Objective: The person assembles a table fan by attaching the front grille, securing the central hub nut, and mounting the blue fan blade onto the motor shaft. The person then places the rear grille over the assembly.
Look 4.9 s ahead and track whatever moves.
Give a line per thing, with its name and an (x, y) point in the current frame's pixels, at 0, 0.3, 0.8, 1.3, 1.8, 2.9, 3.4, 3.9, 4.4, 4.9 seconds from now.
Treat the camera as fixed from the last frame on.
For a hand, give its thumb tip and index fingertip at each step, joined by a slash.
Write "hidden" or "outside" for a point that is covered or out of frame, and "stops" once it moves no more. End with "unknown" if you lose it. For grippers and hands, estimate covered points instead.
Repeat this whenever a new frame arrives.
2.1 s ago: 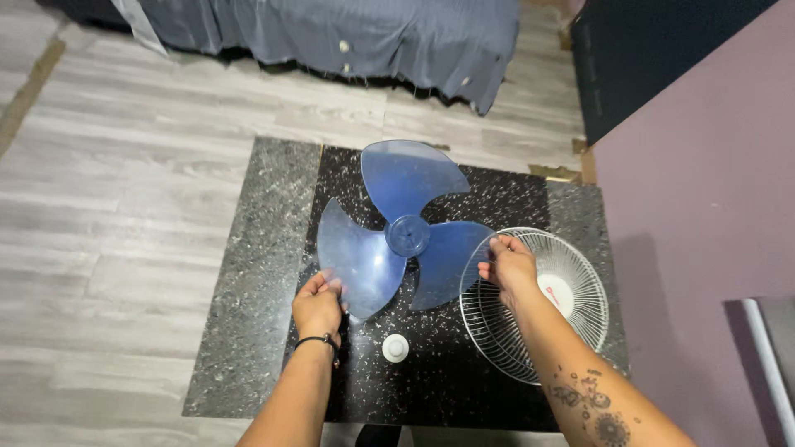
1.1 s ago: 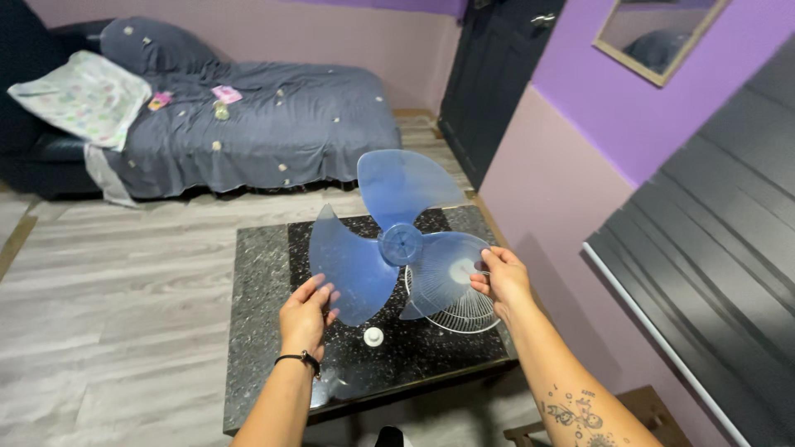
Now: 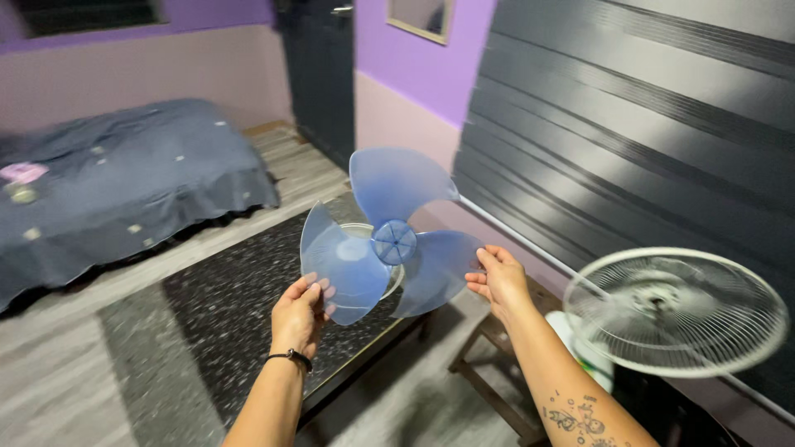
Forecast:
blue three-blade fan propeller: (394, 242) (465, 244) (589, 278) (671, 355) (694, 358) (722, 317) (705, 339) (690, 324) (729, 342) (766, 361)
left hand: (314, 285)/(316, 275) (383, 276)/(383, 265) (492, 290)/(491, 280) (564, 341)/(565, 334) (589, 345)/(589, 337) (602, 298)/(612, 296) (605, 335)/(608, 328) (612, 353)/(610, 343) (641, 371)/(641, 361) (633, 333)/(632, 333)
right hand: (481, 251)/(479, 251) (555, 266)/(553, 262) (687, 323)/(693, 315) (779, 419)/(773, 412) (769, 414)/(789, 418) (728, 330)/(766, 310) (763, 339)/(792, 323) (728, 368)/(723, 362) (732, 369)/(729, 366) (769, 389)/(769, 385)

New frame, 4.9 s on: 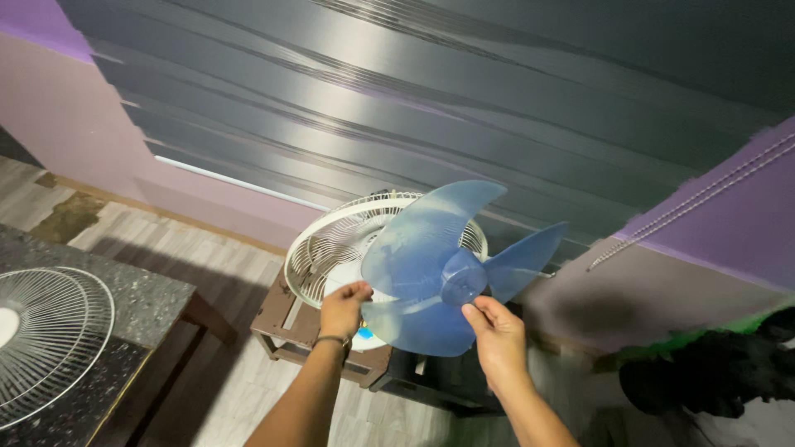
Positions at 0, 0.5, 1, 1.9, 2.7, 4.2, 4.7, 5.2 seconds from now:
blue three-blade fan propeller: (462, 279) (482, 271) (469, 269) (412, 300) (391, 293) (391, 280) (395, 277) (389, 269)
left hand: (369, 287)/(371, 284) (390, 279)/(391, 282) (394, 272)/(392, 270) (375, 289)/(384, 281) (342, 214)/(344, 197) (371, 213)/(389, 191) (376, 213)/(389, 190) (379, 210)/(394, 193)
right hand: (466, 309)/(468, 300) (486, 301)/(490, 291) (474, 297)/(476, 290) (425, 318)/(427, 319) (404, 308)/(410, 306) (401, 292)/(406, 291) (388, 295)/(392, 293) (387, 283)/(395, 293)

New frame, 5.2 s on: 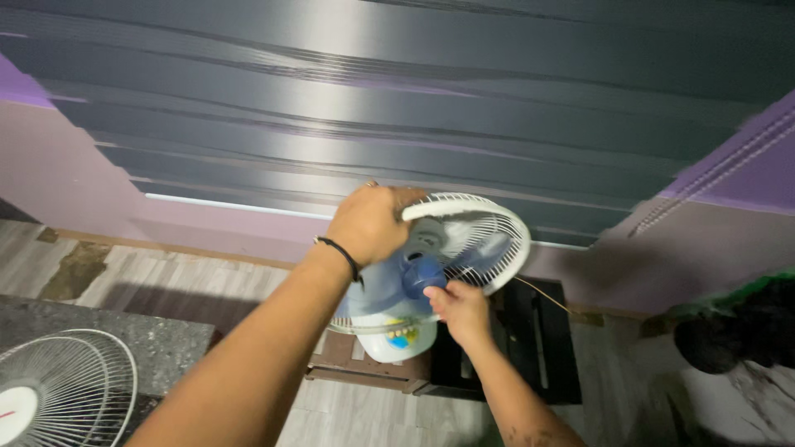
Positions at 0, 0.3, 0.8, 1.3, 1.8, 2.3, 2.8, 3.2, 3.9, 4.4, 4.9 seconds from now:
blue three-blade fan propeller: (424, 277) (422, 270) (420, 272) (423, 271) (422, 263) stops
left hand: (411, 219)/(424, 195) (412, 212)/(420, 188) (414, 228)/(417, 190) (413, 228)/(420, 195) (409, 228)/(424, 200) (415, 235)/(425, 203) (413, 159)/(410, 201) (424, 178)/(420, 204) (411, 205)/(414, 214) (407, 218)/(419, 217) (409, 218)/(415, 223)
right hand: (425, 293)/(435, 302) (425, 287)/(434, 288) (410, 290)/(444, 276) (401, 290)/(439, 281) (403, 280)/(438, 272) (398, 277)/(436, 273) (401, 280)/(441, 262) (403, 276)/(441, 258) (402, 277)/(438, 258) (402, 270)/(430, 265) (404, 267)/(430, 262)

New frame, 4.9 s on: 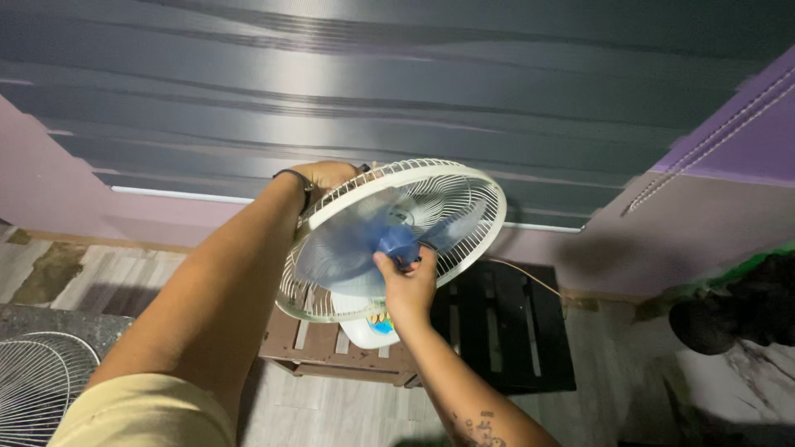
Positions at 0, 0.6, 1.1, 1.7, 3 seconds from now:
left hand: (379, 199)/(386, 204) (375, 142)/(380, 165) (347, 187)/(387, 157) (342, 196)/(383, 167) (286, 322)/(243, 290)
right hand: (377, 252)/(405, 247) (374, 253)/(414, 249) (368, 251)/(403, 253) (369, 247)/(396, 259) (429, 296)/(443, 260)

